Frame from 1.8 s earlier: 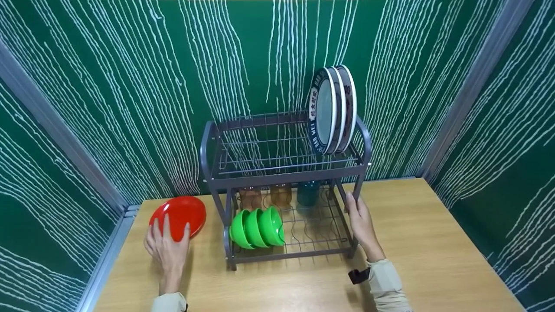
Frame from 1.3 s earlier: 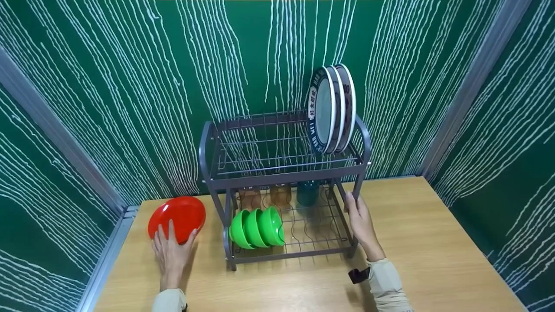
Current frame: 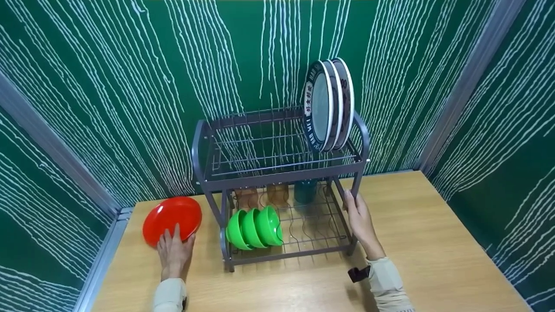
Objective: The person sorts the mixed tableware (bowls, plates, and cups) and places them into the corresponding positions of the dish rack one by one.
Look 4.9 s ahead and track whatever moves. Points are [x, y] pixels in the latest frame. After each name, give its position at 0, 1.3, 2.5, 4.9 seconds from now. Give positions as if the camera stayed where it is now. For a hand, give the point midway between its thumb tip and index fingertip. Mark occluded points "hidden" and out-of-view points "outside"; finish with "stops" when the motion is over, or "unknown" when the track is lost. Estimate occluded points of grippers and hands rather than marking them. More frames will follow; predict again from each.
red plate: [172, 222] [167, 223] [165, 232] hidden
left hand: [197, 229] [192, 227] [187, 239] unknown

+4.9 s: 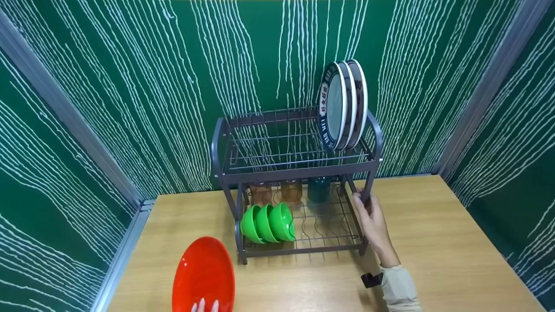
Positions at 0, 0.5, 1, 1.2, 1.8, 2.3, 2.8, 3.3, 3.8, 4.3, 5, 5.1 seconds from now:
red plate: hidden hidden hidden [263, 272] [290, 268] [305, 265] [312, 260] [318, 248] [325, 232] [333, 217] [342, 200] [344, 199]
right hand: [369, 194] [373, 207] [361, 223] [355, 229] [347, 242] [358, 251] [359, 245] [364, 234] [370, 223] [378, 212] [386, 201] [387, 201]

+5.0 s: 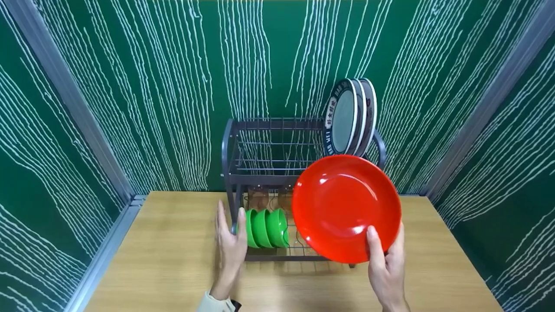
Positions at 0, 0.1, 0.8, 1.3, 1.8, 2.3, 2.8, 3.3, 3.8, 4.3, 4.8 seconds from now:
red plate: [346, 209] [347, 208] [362, 192] [366, 173] [370, 156] [375, 142] [366, 137] [354, 136] [344, 127] [335, 120] [326, 119]
right hand: [387, 214] [389, 213] [403, 202] [406, 188] [404, 175] [403, 164] [391, 158] [377, 153] [366, 138] [355, 122] [344, 115]

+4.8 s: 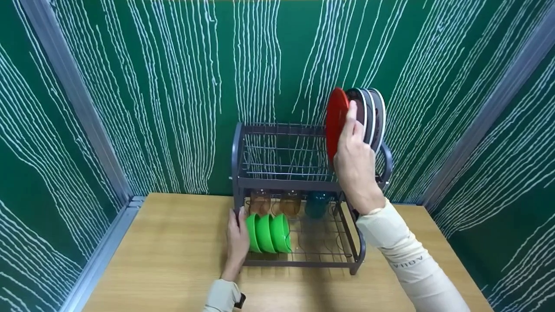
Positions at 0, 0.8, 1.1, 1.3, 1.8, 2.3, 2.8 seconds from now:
right hand: [355, 123] [349, 116] [347, 113] [351, 111] [364, 109] [362, 108] [361, 124]

